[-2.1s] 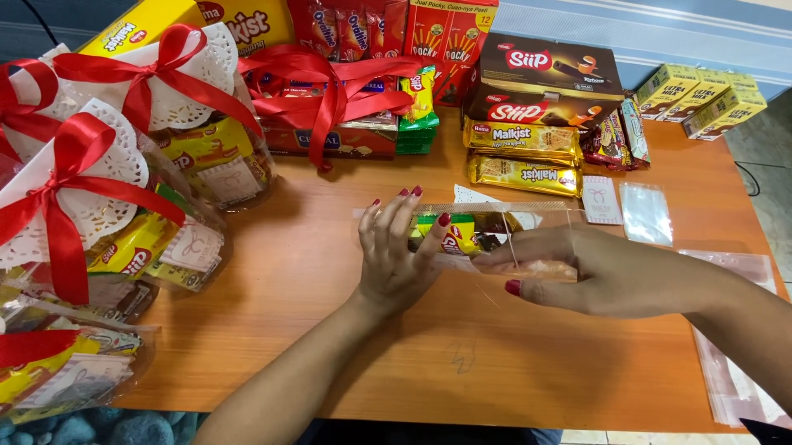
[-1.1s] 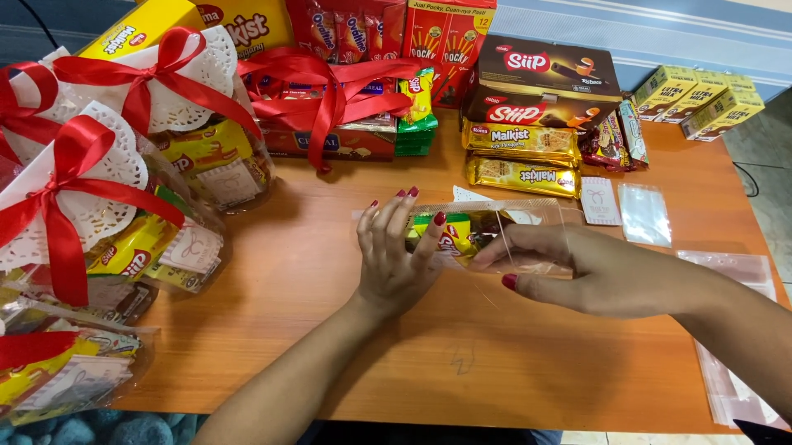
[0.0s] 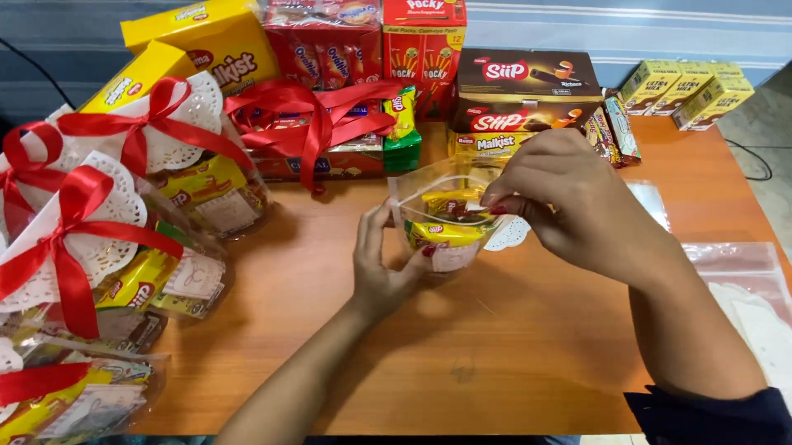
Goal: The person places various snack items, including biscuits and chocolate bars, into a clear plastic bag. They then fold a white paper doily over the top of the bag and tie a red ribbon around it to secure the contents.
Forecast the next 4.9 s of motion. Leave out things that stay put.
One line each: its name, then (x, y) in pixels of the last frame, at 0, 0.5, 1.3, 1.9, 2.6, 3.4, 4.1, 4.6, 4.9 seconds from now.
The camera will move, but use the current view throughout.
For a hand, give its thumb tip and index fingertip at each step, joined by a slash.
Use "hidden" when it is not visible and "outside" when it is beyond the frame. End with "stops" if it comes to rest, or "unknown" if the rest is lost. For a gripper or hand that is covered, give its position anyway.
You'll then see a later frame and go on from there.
clear plastic bag of snacks: (444, 222) (479, 222) (491, 234) (477, 226) stops
left hand: (426, 250)/(396, 205) (465, 228)/(481, 187) (472, 213)/(486, 205) (465, 192)/(467, 209) (447, 191)/(453, 190) (440, 192)/(443, 191) (448, 196)/(453, 195) (461, 197)/(462, 192) (458, 197)/(460, 190)
right hand: (500, 193)/(492, 202) (509, 225)/(514, 198) (522, 202)/(535, 196) (502, 218)/(493, 190) (510, 202)/(507, 193) (515, 197)/(512, 187) (510, 202)/(507, 192) stops

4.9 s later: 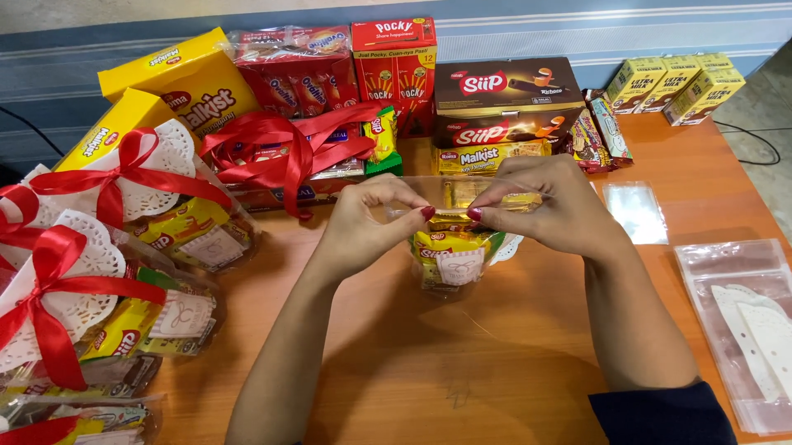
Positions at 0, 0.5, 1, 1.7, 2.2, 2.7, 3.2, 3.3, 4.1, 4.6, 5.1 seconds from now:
left hand: (426, 216)/(428, 209) (437, 217)/(440, 206) (443, 222)/(445, 211) (440, 222)/(443, 209) (433, 220)/(436, 212) (435, 223)/(439, 215) (419, 219)/(420, 215) (420, 219)/(419, 216) (418, 213)/(406, 212) stops
right hand: (477, 213)/(472, 211) (466, 219)/(463, 208) (464, 218)/(463, 212) (461, 218)/(463, 211) (463, 217)/(463, 210) (456, 226)/(453, 213) (459, 225)/(455, 215) (461, 226)/(457, 214) (472, 206)/(474, 204) (482, 207)/(485, 198) (486, 211)/(490, 198)

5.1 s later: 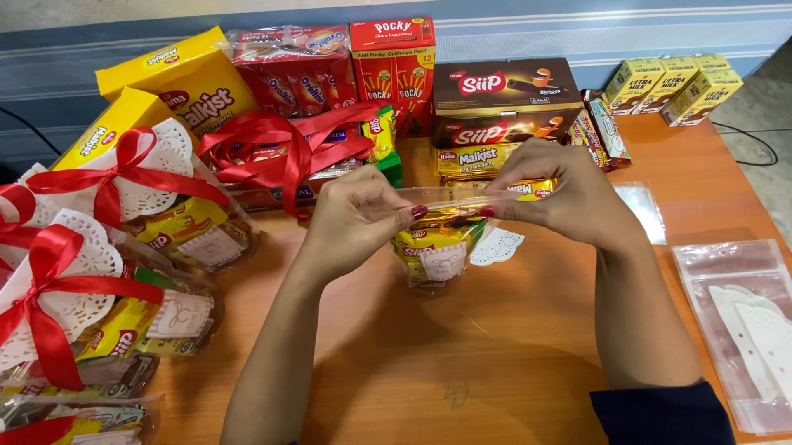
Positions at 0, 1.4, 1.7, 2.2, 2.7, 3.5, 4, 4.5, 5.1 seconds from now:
clear plastic bag of snacks: (438, 242) (425, 235) (393, 226) (389, 229) (396, 235) (464, 282) stops
folded white paper doily: (496, 244) (496, 244) (496, 244) (474, 242) (491, 153) (538, 148) (480, 207) (483, 218) (437, 249)
left hand: (418, 213)/(408, 208) (390, 199)/(377, 210) (356, 189)/(349, 204) (356, 187)/(338, 211) (381, 190)/(370, 210) (417, 231)/(398, 188) (469, 294)/(463, 279) (467, 296)/(468, 276) (418, 247)/(415, 201)
right hand: (485, 210)/(489, 198) (482, 206)/(487, 198) (470, 233)/(476, 210) (489, 256)/(492, 227) (510, 187)/(517, 153) (549, 204)/(594, 123) (516, 242)/(523, 166) (514, 252)/(501, 183) (487, 258)/(475, 208)

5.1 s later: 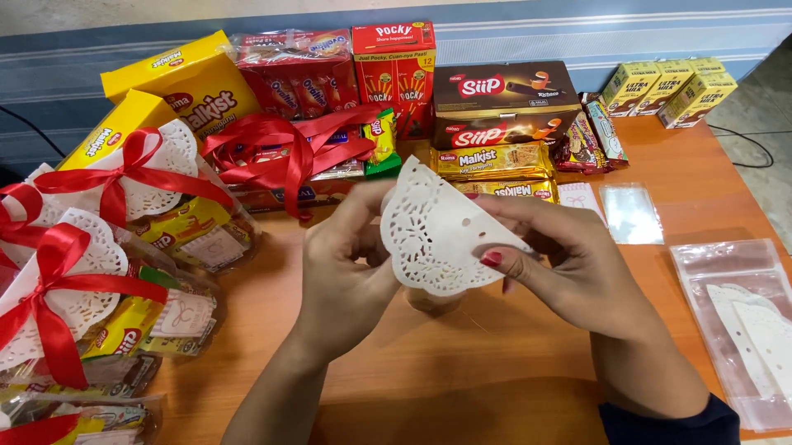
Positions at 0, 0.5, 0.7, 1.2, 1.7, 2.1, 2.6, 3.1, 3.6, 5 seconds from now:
clear plastic bag of snacks: (436, 298) (436, 298) (436, 298) (436, 298) (436, 298) (436, 298) (436, 298) (442, 276) stops
folded white paper doily: (443, 235) (433, 244) (435, 235) (438, 238) (434, 245) (440, 247) (455, 205) (454, 224) (450, 232) (448, 235)
left hand: (419, 244)/(417, 199) (458, 287)/(426, 203) (449, 286)/(425, 197) (422, 261)/(418, 195) (419, 255)/(417, 198) (432, 260)/(421, 200) (355, 193)/(369, 170) (416, 213)/(423, 196) (406, 213)/(423, 198) (419, 224)/(422, 202)
right hand: (487, 256)/(475, 206) (518, 225)/(497, 204) (524, 225)/(507, 208) (535, 216)/(519, 191) (527, 229)/(509, 200) (527, 224)/(518, 211) (518, 205)/(509, 195) (500, 205)/(494, 194) (490, 208)/(486, 200) (486, 246)/(472, 208)

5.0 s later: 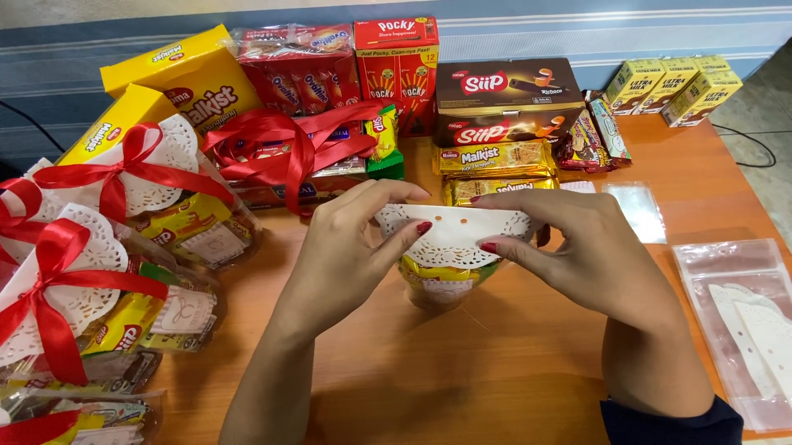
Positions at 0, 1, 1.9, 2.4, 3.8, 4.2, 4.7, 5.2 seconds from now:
single red satin ribbon: hidden (299, 146) (291, 115) (473, 274) (583, 238) (524, 269) (508, 280) (502, 282)
bunch of loose red ribbons: (291, 145) (281, 138) (317, 156) (298, 231) stops
left hand: (423, 222)/(425, 200) (304, 172)/(292, 153) (301, 145)/(295, 130) (452, 285)/(465, 276) (425, 219)/(437, 201) (421, 223)/(431, 204) (412, 221)/(421, 201) (417, 221)/(425, 211)
right hand: (490, 244)/(476, 206) (552, 185)/(550, 162) (548, 198)/(543, 184) (472, 322)/(484, 241) (747, 121)/(745, 81) (468, 194)/(451, 182) (450, 219)/(428, 210) (452, 221)/(427, 208)

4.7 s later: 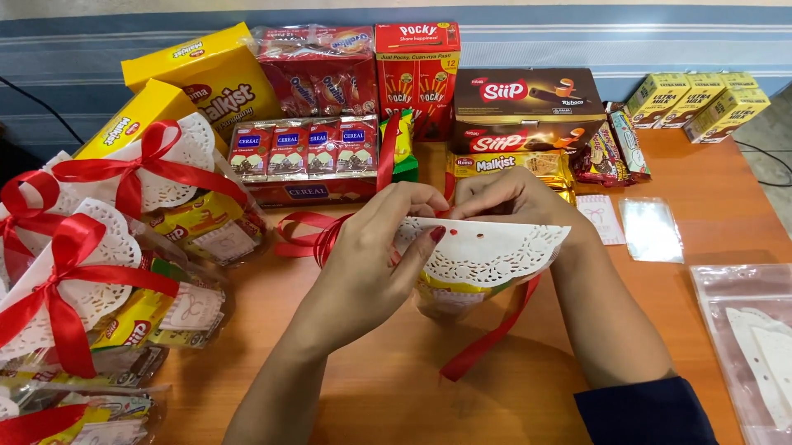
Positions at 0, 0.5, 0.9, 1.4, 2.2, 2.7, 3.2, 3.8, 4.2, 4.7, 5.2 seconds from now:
clear plastic bag of snacks: (455, 293) (453, 297) (458, 295) (460, 295) (479, 293) (474, 304) (468, 316) (466, 316) (465, 317) (464, 318) hidden
folded white paper doily: (485, 251) (485, 255) (489, 254) (473, 255) (468, 243) (485, 262) (497, 265) (494, 270) (470, 251) stops
single red satin ribbon: (525, 297) (520, 300) (520, 305) (504, 312) (501, 315) (489, 333) (487, 334) (602, 191) (596, 157) (594, 147) (546, 324)
left hand: (431, 233)/(442, 214) (436, 234)/(446, 225) (442, 226)/(442, 230) (430, 224)/(442, 236) (444, 301)/(457, 316) (475, 316)/(460, 308) (453, 240)/(462, 223) (454, 242)/(463, 232) (526, 334)/(512, 267) (422, 260)/(439, 251) (487, 297)/(493, 287)
right hand: (468, 232)/(445, 221) (470, 234)/(445, 219) (471, 238)/(448, 223) (491, 246)/(470, 213) (489, 233)/(475, 215) (552, 204)/(513, 196) (465, 259)/(447, 250) (664, 194)/(635, 214) (617, 219)/(589, 218) (606, 154)/(596, 152) (520, 304)/(537, 233)

